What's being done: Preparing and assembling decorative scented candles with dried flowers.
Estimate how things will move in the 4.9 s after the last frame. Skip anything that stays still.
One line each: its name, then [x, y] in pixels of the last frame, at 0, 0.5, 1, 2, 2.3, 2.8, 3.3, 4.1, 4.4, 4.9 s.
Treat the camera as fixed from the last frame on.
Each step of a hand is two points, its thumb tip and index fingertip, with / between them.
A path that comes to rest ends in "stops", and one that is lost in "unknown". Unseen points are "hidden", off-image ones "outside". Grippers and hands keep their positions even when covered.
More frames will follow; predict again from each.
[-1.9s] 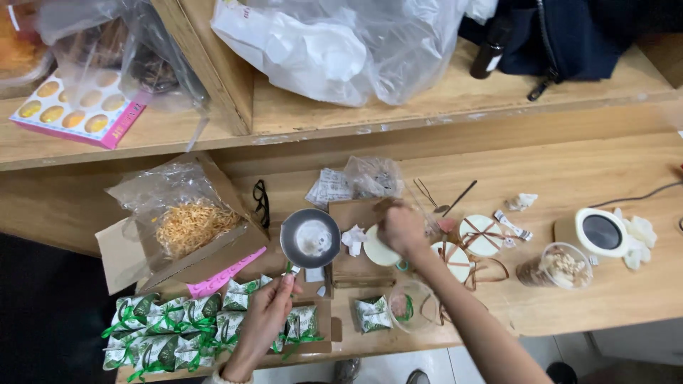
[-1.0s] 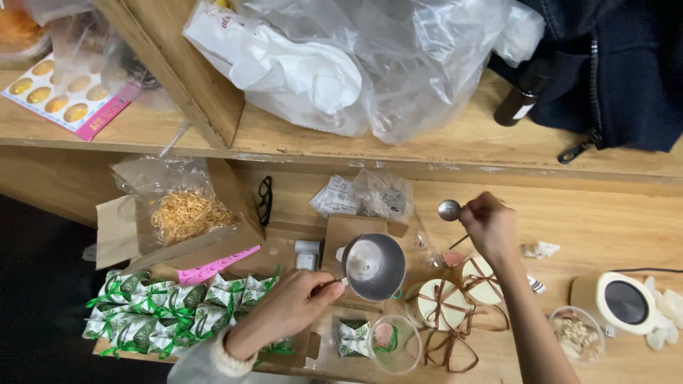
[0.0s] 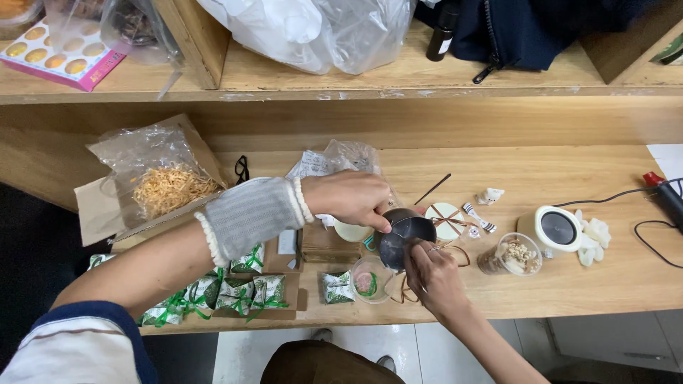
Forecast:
small metal melting pot with handle: [404, 238] [389, 230] [382, 233] [375, 235] [379, 231] [385, 232] [387, 239] [389, 238] [384, 233] [390, 230]
long metal spoon: hidden hidden [401, 237] [392, 236] [389, 236] hidden hidden hidden hidden [383, 237]
left hand: [384, 232]/[363, 219] [370, 230]/[349, 219] [358, 230]/[345, 229] [355, 234]/[336, 230] [356, 230]/[337, 233] [362, 237]/[346, 234] [363, 241]/[341, 243] [362, 239]/[344, 238] [360, 237]/[345, 233] [361, 233]/[347, 233]
right hand: [405, 261]/[408, 256] [389, 240]/[389, 244] [400, 233]/[400, 236] [376, 233]/[378, 236] [390, 233]/[392, 237] [380, 237]/[382, 234] [393, 235]/[396, 240] [385, 255]/[390, 256] [373, 244]/[380, 246] [388, 243]/[392, 247]

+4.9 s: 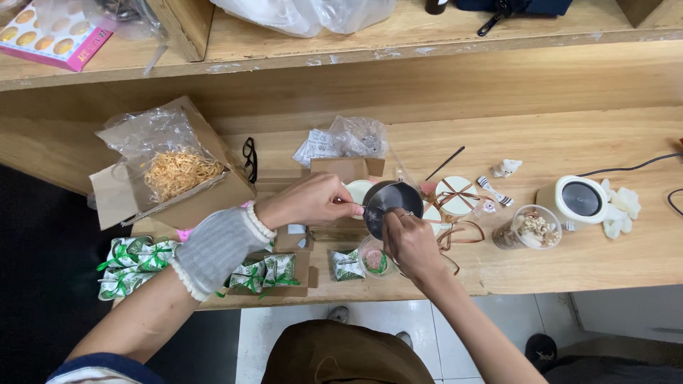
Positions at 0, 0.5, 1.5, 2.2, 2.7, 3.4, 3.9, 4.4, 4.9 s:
small metal melting pot with handle: [391, 208] [398, 200] [403, 204] [398, 214] [386, 223] [381, 254] [377, 253] [369, 232] [372, 236]
long metal spoon: [385, 215] [402, 211] [413, 219] [403, 224] [396, 245] [406, 287] [402, 283] [395, 274] [388, 254]
left hand: [360, 212]/[347, 212] [362, 206]/[347, 212] [372, 210]/[359, 211] [362, 228]/[360, 226] [355, 237]/[347, 239] [341, 271]/[337, 265] [338, 267]/[336, 260] [336, 255]/[335, 254] [339, 259]/[337, 258]
right hand: [390, 221]/[395, 225] [402, 213]/[407, 216] [420, 224]/[420, 215] [403, 230]/[402, 219] [393, 269]/[397, 245] [407, 306]/[411, 300] [407, 297]/[410, 297] [404, 300]/[403, 295] [395, 279]/[393, 273]

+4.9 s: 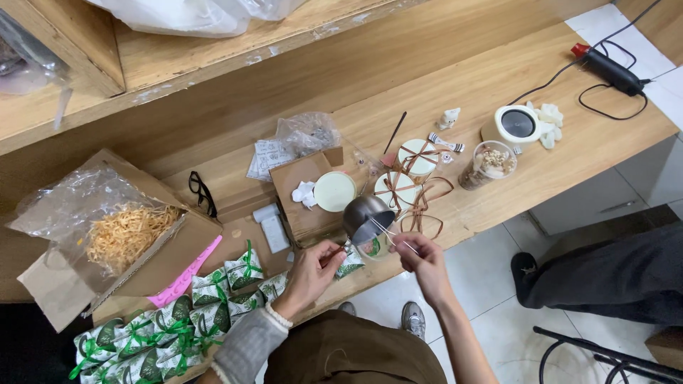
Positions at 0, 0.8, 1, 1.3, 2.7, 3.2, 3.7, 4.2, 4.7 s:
small metal melting pot with handle: [367, 220] [374, 232] [368, 228] [368, 227] [369, 221] [370, 221] [367, 221] [375, 217] [366, 215]
long metal spoon: [386, 231] [399, 242] [395, 249] [391, 252] [396, 251] [386, 240] [386, 249] [382, 241] [382, 225]
right hand: [402, 252]/[397, 247] [409, 257]/[404, 252] [410, 262]/[405, 256] [410, 262]/[404, 256] [402, 255]/[394, 262] [398, 251]/[392, 257] [396, 255]/[389, 261] [397, 252]/[389, 256] [391, 236]/[388, 236]

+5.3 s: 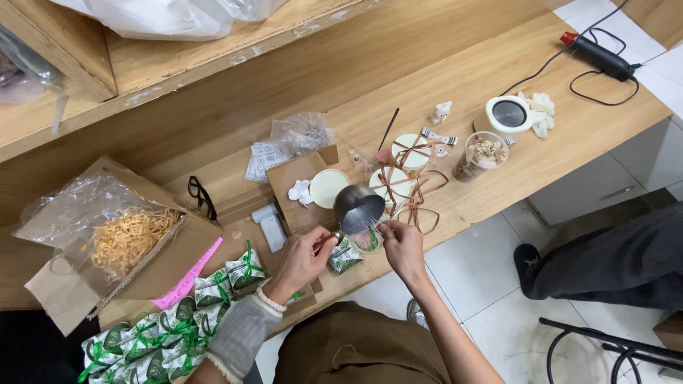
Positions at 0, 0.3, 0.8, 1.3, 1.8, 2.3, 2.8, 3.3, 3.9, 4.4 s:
small metal melting pot with handle: [359, 209] [356, 209] [355, 209] [355, 205] [353, 203] [359, 202] [358, 197] [368, 199] [371, 218] [369, 222]
long metal spoon: [374, 222] [380, 225] [375, 217] [376, 214] [374, 209] [374, 213] [371, 212] [382, 213] [386, 243] [393, 239]
left hand: [334, 240]/[330, 239] [334, 238]/[329, 237] [332, 236]/[327, 239] [330, 230]/[323, 232] [325, 228]/[320, 228] [327, 230]/[323, 229] [327, 227]/[324, 224] [338, 229]/[329, 227] [342, 248]/[334, 246] [341, 255]/[333, 250]
right hand: [386, 229]/[382, 232] [393, 232]/[387, 231] [387, 226]/[385, 223] [393, 224]/[387, 220] [391, 220]/[386, 217] [386, 218]/[383, 227] [382, 217]/[378, 225] [389, 216]/[384, 222] [396, 246]/[394, 247] [400, 249]/[399, 253]

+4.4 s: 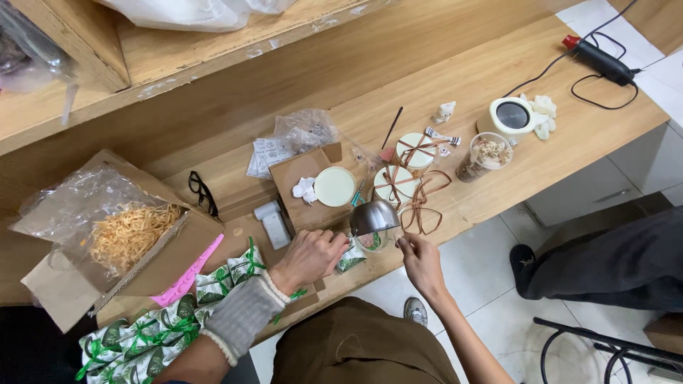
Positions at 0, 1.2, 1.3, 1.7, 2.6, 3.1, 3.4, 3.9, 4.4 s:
small metal melting pot with handle: [374, 218] [377, 227] [370, 228] [361, 216] [369, 215] [381, 214] [386, 218] [382, 222] [381, 205]
long metal spoon: [396, 236] [398, 245] [392, 246] [399, 232] [381, 227] [400, 228] [404, 233] [402, 244] [403, 247]
left hand: [345, 250]/[336, 246] [346, 259]/[341, 254] [345, 258]/[341, 252] [338, 248]/[335, 249] [344, 244]/[337, 244] [354, 245]/[346, 246] [357, 248]/[349, 246] [358, 254]/[351, 250] [352, 237]/[345, 235]
right hand: [403, 245]/[401, 250] [401, 249]/[400, 250] [399, 250]/[398, 252] [415, 248]/[412, 252] [391, 233]/[388, 240] [408, 238]/[408, 243] [412, 244]/[409, 248] [413, 251]/[410, 256] [419, 251]/[417, 256]

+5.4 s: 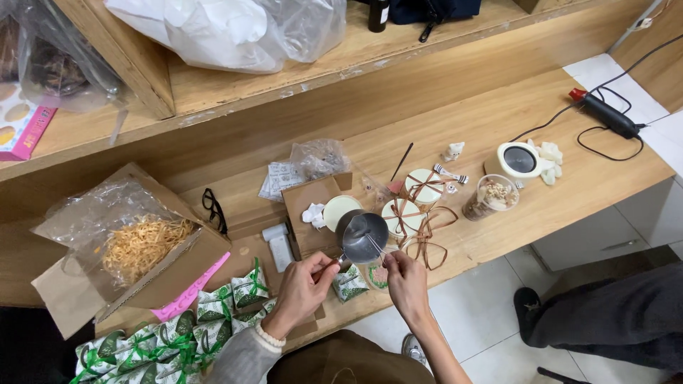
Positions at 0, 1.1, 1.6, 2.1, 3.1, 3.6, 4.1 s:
small metal melting pot with handle: [362, 236] [377, 234] [370, 235] [375, 239] [379, 234] [387, 233] [399, 253]
long metal spoon: [377, 246] [384, 242] [383, 254] [387, 253] [395, 246] [405, 257] [408, 272]
left hand: [337, 265]/[332, 268] [343, 260]/[337, 263] [337, 260]/[331, 260] [340, 257]/[333, 256] [346, 253]/[337, 253] [354, 262]/[348, 258] [363, 284]/[356, 278]
right hand: [389, 255]/[386, 265] [396, 249]/[394, 260] [397, 251]/[396, 257] [398, 257]/[397, 256] [404, 249]/[404, 261] [414, 260]/[416, 271] [418, 282]/[416, 290]

